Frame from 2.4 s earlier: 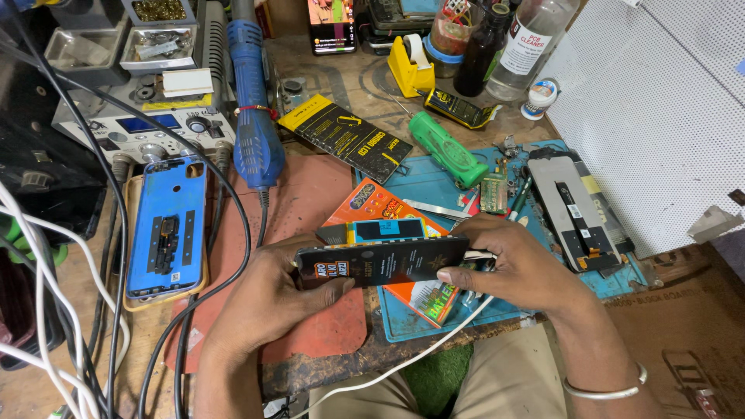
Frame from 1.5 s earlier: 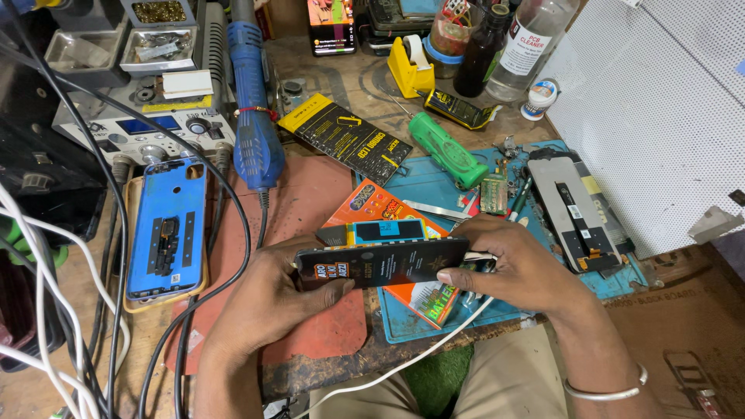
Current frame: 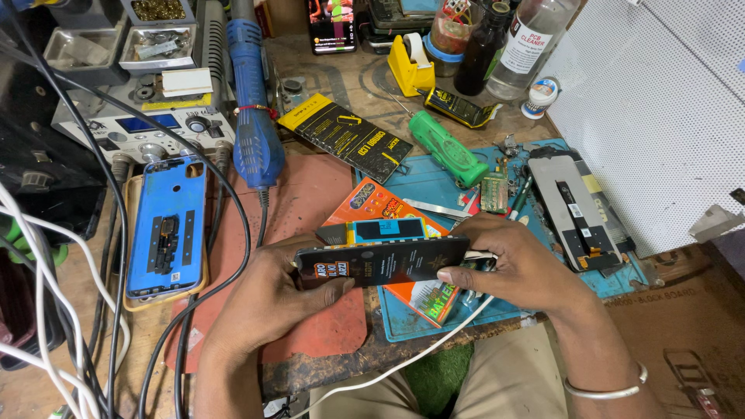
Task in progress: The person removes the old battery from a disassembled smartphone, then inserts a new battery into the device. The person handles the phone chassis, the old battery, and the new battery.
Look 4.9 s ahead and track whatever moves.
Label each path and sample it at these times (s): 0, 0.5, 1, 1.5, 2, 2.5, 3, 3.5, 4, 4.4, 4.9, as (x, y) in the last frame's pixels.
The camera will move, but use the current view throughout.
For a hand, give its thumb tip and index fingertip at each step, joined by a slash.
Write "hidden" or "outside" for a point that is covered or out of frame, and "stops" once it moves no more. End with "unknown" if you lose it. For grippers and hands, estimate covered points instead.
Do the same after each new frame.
disassembled smartphone chassis: (383, 263) (383, 262) (381, 263) (382, 263) (383, 292) (372, 300) (369, 302) (369, 301) (376, 300) (389, 308) (390, 309)
white charging cable: (407, 363) (407, 363) (407, 363) (407, 363) (415, 371) (407, 377) (431, 399) (422, 386) (355, 402) stops
left hand: (345, 288)/(343, 270) (344, 288)/(342, 270) (343, 289)/(341, 271) (344, 290)/(341, 268) (331, 310)/(339, 279) (338, 301)/(334, 273) (333, 303)/(331, 273) (334, 300)/(332, 270) (334, 299)/(315, 272) (340, 300)/(321, 275) (346, 295)/(319, 274)
right hand: (445, 282)/(453, 269) (444, 282)/(452, 270) (444, 284)/(454, 273) (445, 283)/(457, 272) (478, 308)/(463, 268) (472, 324)/(463, 303) (468, 319)/(460, 315) (497, 326)/(482, 318) (391, 233)/(364, 217) (373, 274)/(341, 243) (370, 285)/(346, 256)

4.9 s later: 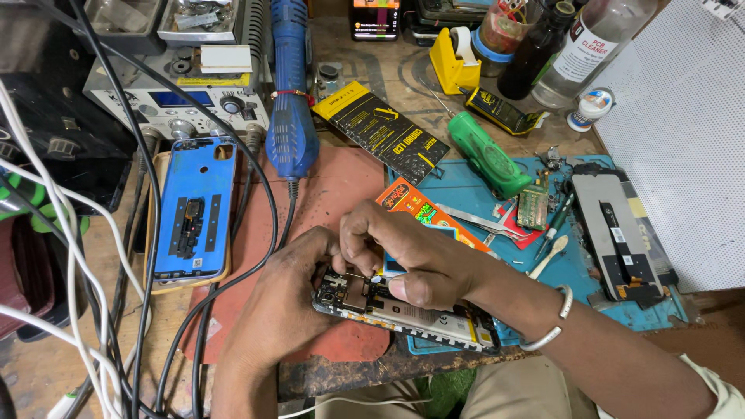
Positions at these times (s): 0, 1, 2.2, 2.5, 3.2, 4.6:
blue and white Nexsa battery: (393, 263) (393, 263) (381, 235) (382, 236) (382, 240) (400, 260)
left hand: (361, 293)/(336, 270) (355, 299)/(340, 271) (360, 302)/(335, 276) (358, 306)/(335, 278) stops
right hand: (392, 289)/(368, 255) (399, 303)/(375, 267) (371, 278)/(358, 218) (369, 277)/(355, 217) (372, 280)/(350, 218) (376, 282)/(355, 223)

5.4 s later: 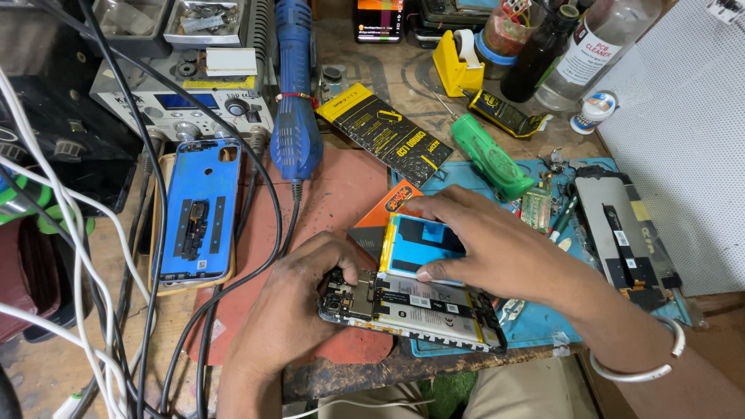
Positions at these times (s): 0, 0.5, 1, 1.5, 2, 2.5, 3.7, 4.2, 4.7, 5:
disassembled smartphone chassis: (412, 312) (411, 310) (411, 307) (407, 300) (417, 283) (425, 262) (423, 254) stops
blue and white Nexsa battery: (424, 249) (454, 239) (473, 251) (525, 298) (548, 342) (536, 282) (481, 348) (495, 367) (442, 320) (443, 330)
left hand: (362, 306)/(346, 278) (358, 304)/(354, 279) (358, 301)/(356, 276) (354, 294)/(362, 262) (359, 271)/(367, 240) (373, 296)/(372, 240) (439, 342)/(439, 304) (405, 338)/(393, 324) (424, 354)/(429, 279) (431, 341)/(427, 279)
right hand: (428, 279)/(414, 208) (460, 232)/(445, 210) (472, 242)/(464, 210) (527, 269)/(507, 242) (580, 301)/(528, 266) (565, 257)/(551, 232) (487, 344)/(501, 297) (497, 388)/(523, 345) (457, 361)/(466, 319) (487, 319)/(513, 278)

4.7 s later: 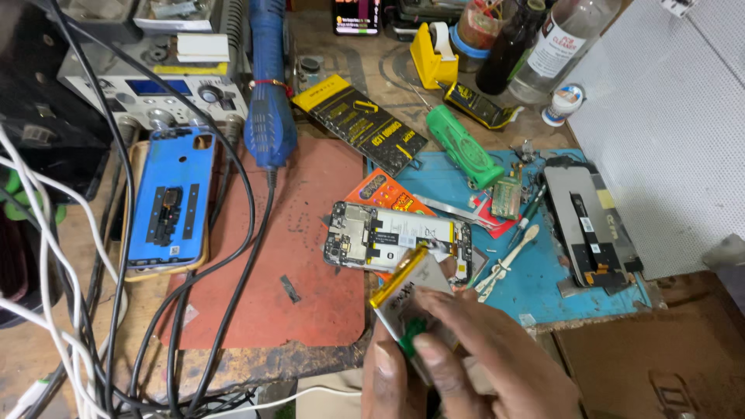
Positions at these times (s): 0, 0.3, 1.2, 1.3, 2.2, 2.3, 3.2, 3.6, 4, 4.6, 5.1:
blue and white Nexsa battery: (417, 305) (418, 315) (408, 324) (410, 326) (421, 327) (420, 328) (396, 330) (412, 357) (416, 357) (415, 367) (402, 365)
left hand: (398, 337)/(407, 267) (405, 325)/(404, 267) (398, 331)/(405, 274) (399, 332)/(406, 274) (424, 348)/(416, 291) (421, 347)/(415, 293) (391, 337)/(399, 286) (393, 334)/(417, 298) (395, 345)/(421, 295) (397, 363)/(429, 312) (406, 360)/(423, 320)
right hand: (431, 345)/(439, 303) (460, 303)/(484, 263) (469, 299)/(470, 274) (467, 302)/(471, 276) (463, 305)/(478, 278) (464, 308)/(479, 281) (508, 306)/(494, 296) (467, 314)/(446, 301) (461, 320)/(443, 303) (467, 338)/(452, 315) (456, 359)/(439, 309)

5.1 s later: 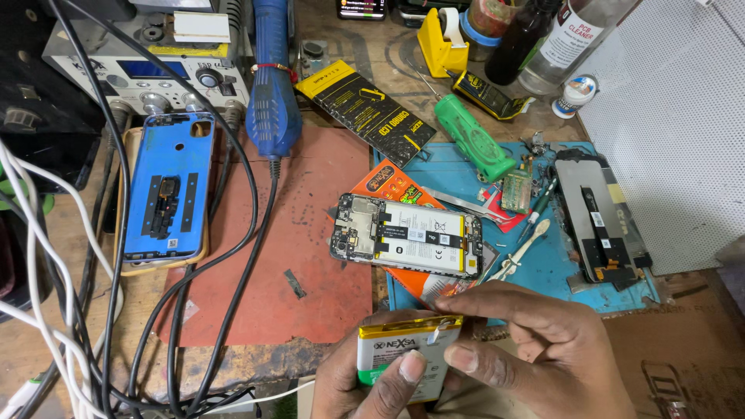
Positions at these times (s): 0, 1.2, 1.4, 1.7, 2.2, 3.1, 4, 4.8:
disassembled smartphone chassis: (406, 236) (406, 236) (406, 236) (406, 236) (406, 236) (401, 235) (344, 254) (311, 296)
blue and white Nexsa battery: (407, 361) (395, 348) (392, 332) (466, 285) (512, 267) (521, 267) (559, 266) (473, 270)
orange battery box: (412, 235) (412, 235) (412, 235) (412, 235) (412, 235) (412, 235) (412, 235) (413, 220)
left hand: (412, 357)/(427, 315) (399, 344)/(400, 319) (386, 321)/(383, 293) (352, 302)/(354, 284) (315, 266)/(313, 268) (358, 232)/(299, 192) (282, 239)/(281, 218) (255, 283)/(252, 249)
right hand: (463, 356)/(445, 304) (433, 371)/(422, 310) (422, 358)/(408, 320) (485, 313)/(476, 285) (534, 294)/(521, 271) (544, 293)/(536, 270) (612, 261)/(523, 233) (440, 309)/(482, 249)

